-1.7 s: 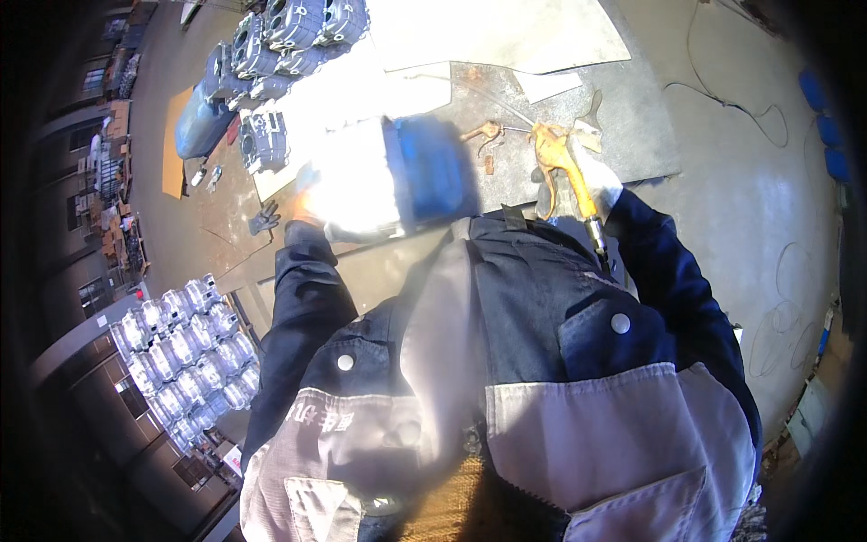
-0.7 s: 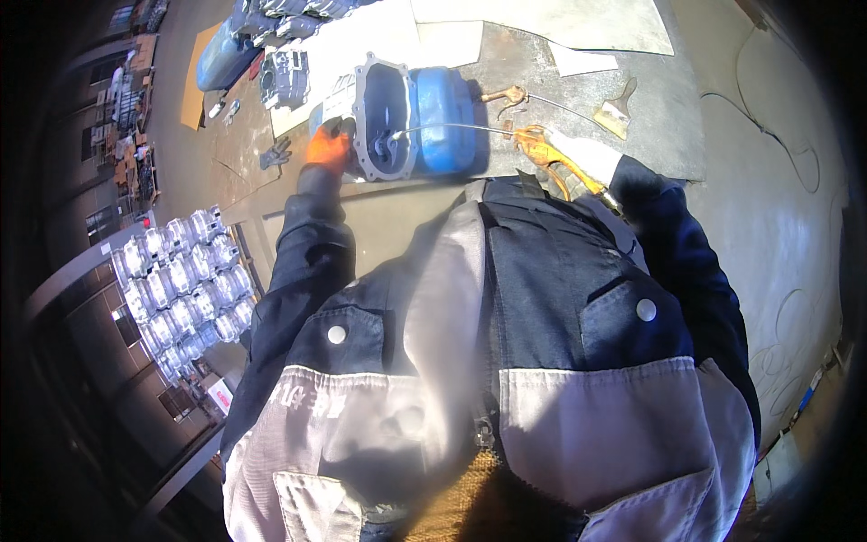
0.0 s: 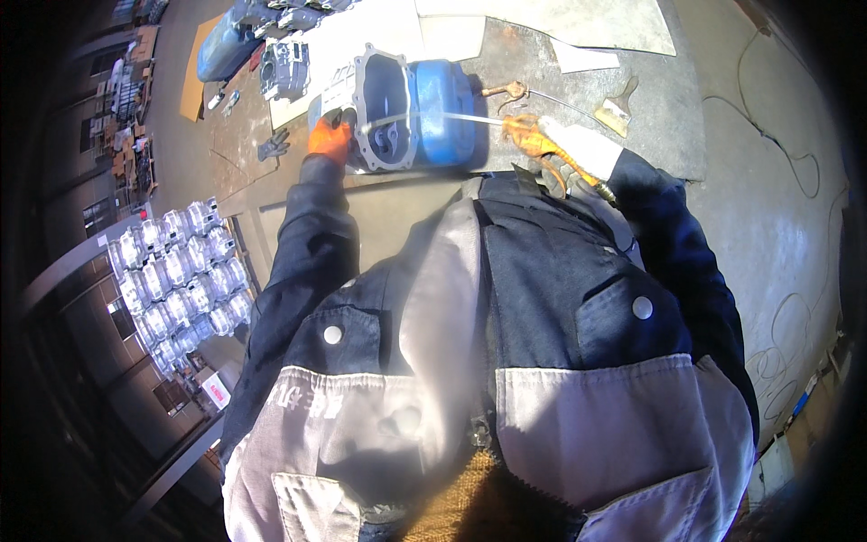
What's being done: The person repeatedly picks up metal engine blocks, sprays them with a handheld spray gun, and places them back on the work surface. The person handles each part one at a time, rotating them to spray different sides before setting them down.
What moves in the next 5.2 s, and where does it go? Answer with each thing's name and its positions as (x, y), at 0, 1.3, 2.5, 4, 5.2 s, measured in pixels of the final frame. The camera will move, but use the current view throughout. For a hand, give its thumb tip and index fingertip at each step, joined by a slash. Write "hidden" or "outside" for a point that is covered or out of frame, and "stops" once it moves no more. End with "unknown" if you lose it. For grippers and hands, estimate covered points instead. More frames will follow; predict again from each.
orange spray gun with long nozzle: (532, 138) (488, 96) (523, 112) (328, 255) (348, 280)
silver metal engine block: (368, 111) (317, 136) (332, 141) (361, 397) (378, 398)
left hand: (350, 115)/(340, 114) (329, 139)/(309, 132) (295, 143)/(282, 142) (375, 409)/(382, 411) (364, 381)/(365, 385)
right hand: (539, 128)/(523, 134) (488, 73)/(482, 95) (524, 94)/(514, 101) (309, 254)/(333, 253) (335, 278)/(347, 272)

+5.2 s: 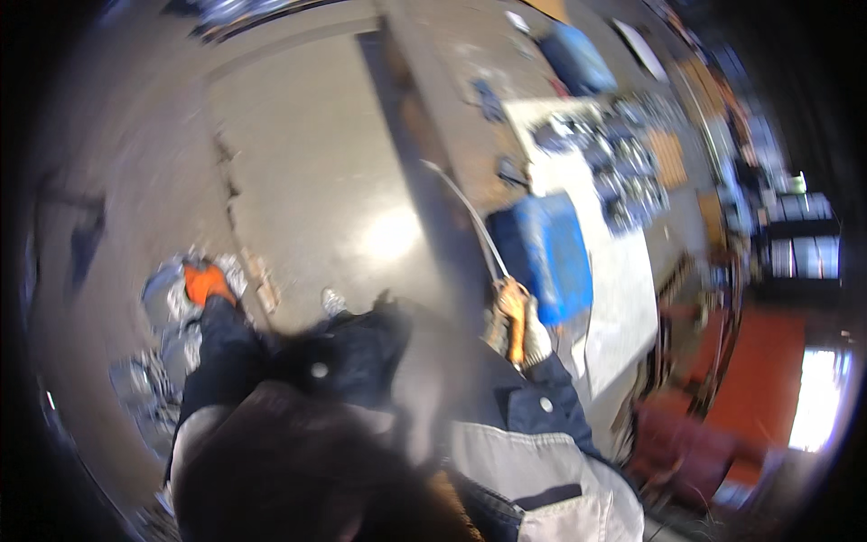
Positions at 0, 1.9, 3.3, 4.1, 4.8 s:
orange spray gun with long nozzle: (512, 301) (528, 387) (605, 352) (608, 386) (578, 387)
silver metal engine block: (639, 201) (638, 197) (557, 271) (572, 256) (570, 254)
left hand: (210, 259)/(199, 259) (644, 210)/(647, 200) (561, 277)/(563, 282) (572, 279)/(579, 268) (574, 276)/(579, 258)
right hand: (528, 297)/(503, 288) (531, 384)/(520, 375) (612, 358)/(596, 349) (615, 392)/(594, 386) (584, 392)/(580, 380)

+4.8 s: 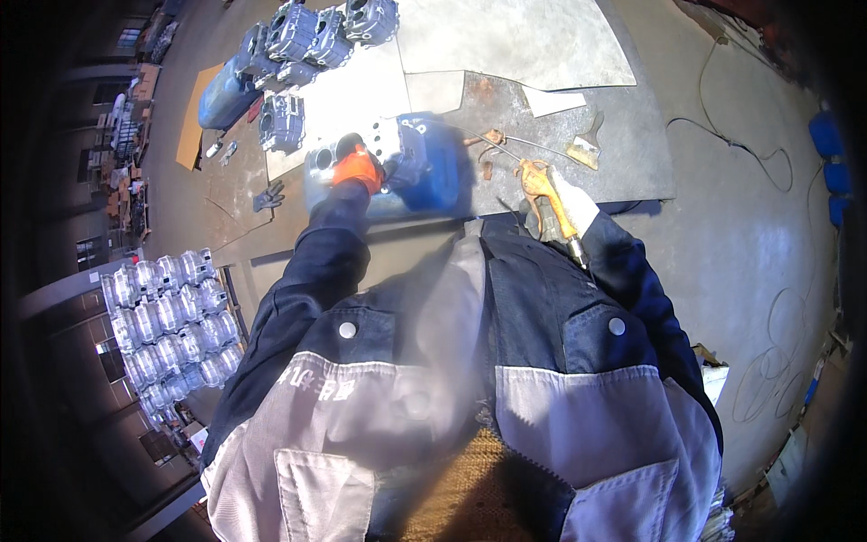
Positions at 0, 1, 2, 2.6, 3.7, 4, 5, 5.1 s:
orange spray gun with long nozzle: (538, 182) (543, 192) (503, 160) (522, 179) stops
left hand: (378, 165)/(360, 154) (388, 169)/(360, 155) (357, 210)/(350, 177) (362, 212)/(356, 183) (369, 211)/(354, 196) stops
right hand: (552, 172)/(528, 173) (560, 169)/(534, 181) (517, 147)/(501, 174) (529, 171)/(513, 174) (530, 177)/(515, 171) (528, 171)/(508, 171) stops

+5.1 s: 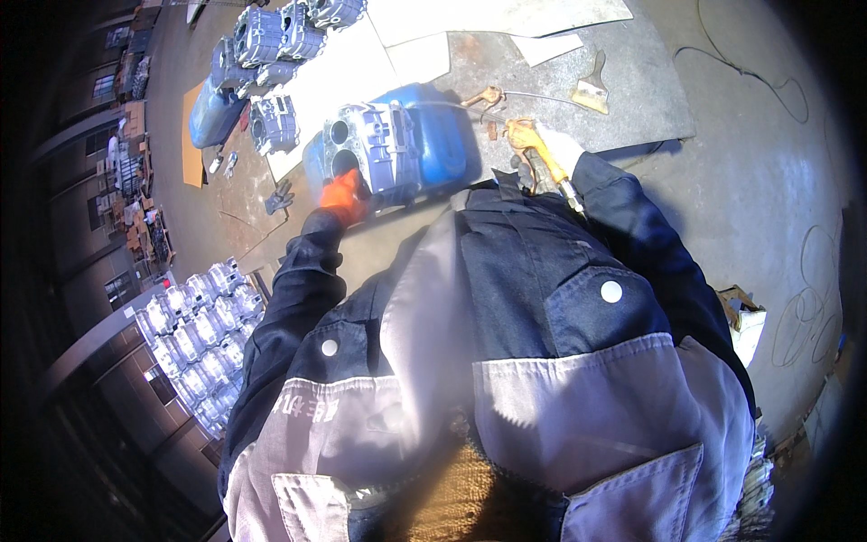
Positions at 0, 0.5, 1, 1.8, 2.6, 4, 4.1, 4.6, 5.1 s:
orange spray gun with long nozzle: (526, 137) (536, 142) (530, 149) (542, 144) (535, 159) (499, 134) (501, 131) (567, 170) (529, 133)
left hand: (374, 198)/(357, 184) (376, 199)/(359, 187) (375, 198)/(357, 185) (374, 195)/(356, 181) (377, 189)/(358, 179) (350, 196)/(348, 181) (356, 202)/(347, 177) (373, 157)/(350, 143) (367, 171)/(359, 148)
right hand: (531, 126)/(512, 134) (535, 131)/(516, 137) (536, 142)/(517, 150) (544, 127)/(525, 141) (544, 142)/(521, 152) (509, 125)/(502, 127) (509, 117)/(505, 128) (572, 151)/(560, 178) (544, 123)/(515, 143)

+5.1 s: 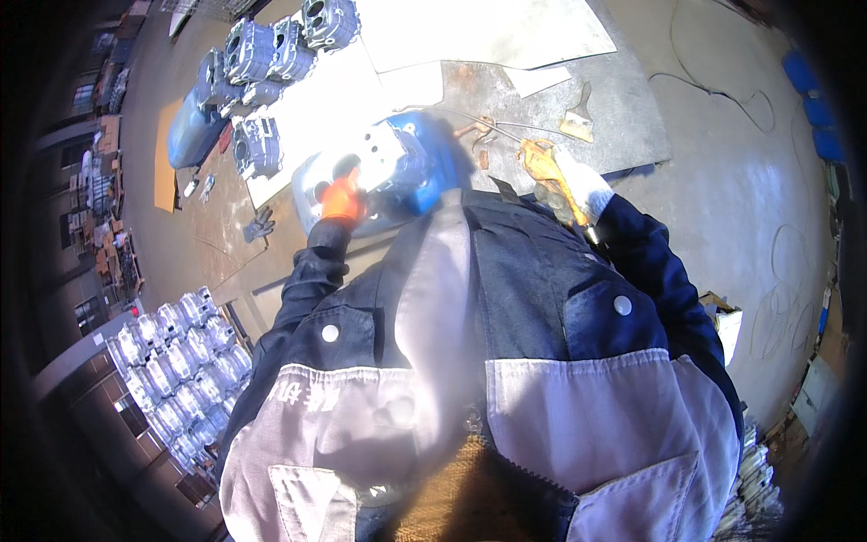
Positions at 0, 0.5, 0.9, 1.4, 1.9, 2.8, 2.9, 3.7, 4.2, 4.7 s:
orange spray gun with long nozzle: (542, 164) (544, 155) (500, 147) (552, 171) (529, 163) (541, 169) (551, 170) (550, 185) stops
silver metal engine block: (359, 173) (334, 167) (348, 166) (342, 175) (342, 176) stops
left hand: (365, 198)/(357, 174) (342, 157)/(332, 143) (390, 185)/(388, 176) (371, 199)/(372, 183) (373, 203)/(369, 186) (374, 195)/(378, 187) stops
right hand: (555, 155)/(528, 173) (571, 147)/(533, 145) (524, 138)/(495, 157) (554, 157)/(529, 161) (536, 148)/(513, 156) (554, 157)/(532, 162) (561, 167)/(535, 167) (566, 168)/(539, 175) stops

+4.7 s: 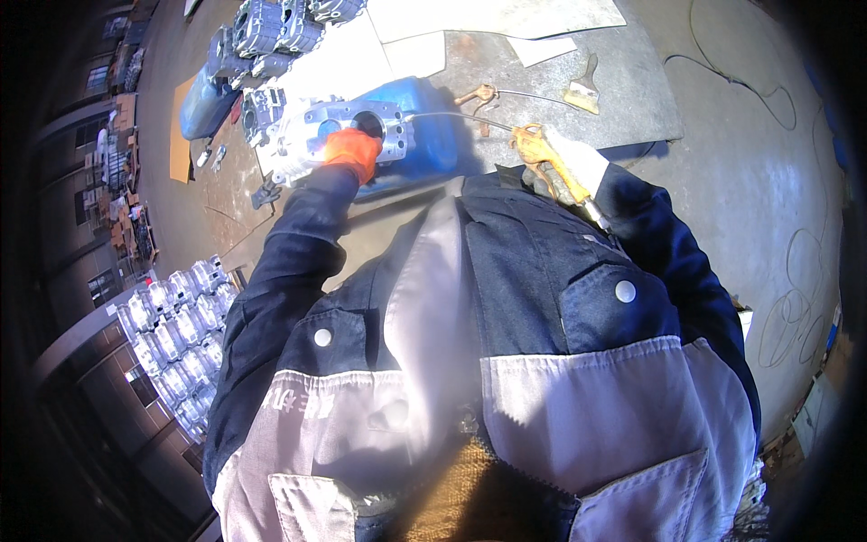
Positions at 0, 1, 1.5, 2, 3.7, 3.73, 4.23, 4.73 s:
orange spray gun with long nozzle: (534, 148) (537, 153) (542, 155) (538, 151) (502, 147) (507, 152) (522, 143) (523, 133)
silver metal engine block: (340, 140) (343, 138) (343, 138) (343, 137) (359, 129) stops
left hand: (370, 153)/(368, 149) (369, 156)/(374, 150) (370, 156)/(374, 150) (370, 156)/(375, 150) (344, 135)/(327, 118) (344, 134)/(328, 117) (340, 133)/(326, 117) (337, 132)/(326, 117)
right hand: (553, 127)/(522, 137) (555, 132)/(528, 150) (557, 138)/(531, 151) (555, 130)/(531, 151) (502, 129)/(521, 172) (508, 129)/(526, 170) (534, 127)/(514, 136) (530, 129)/(514, 130)

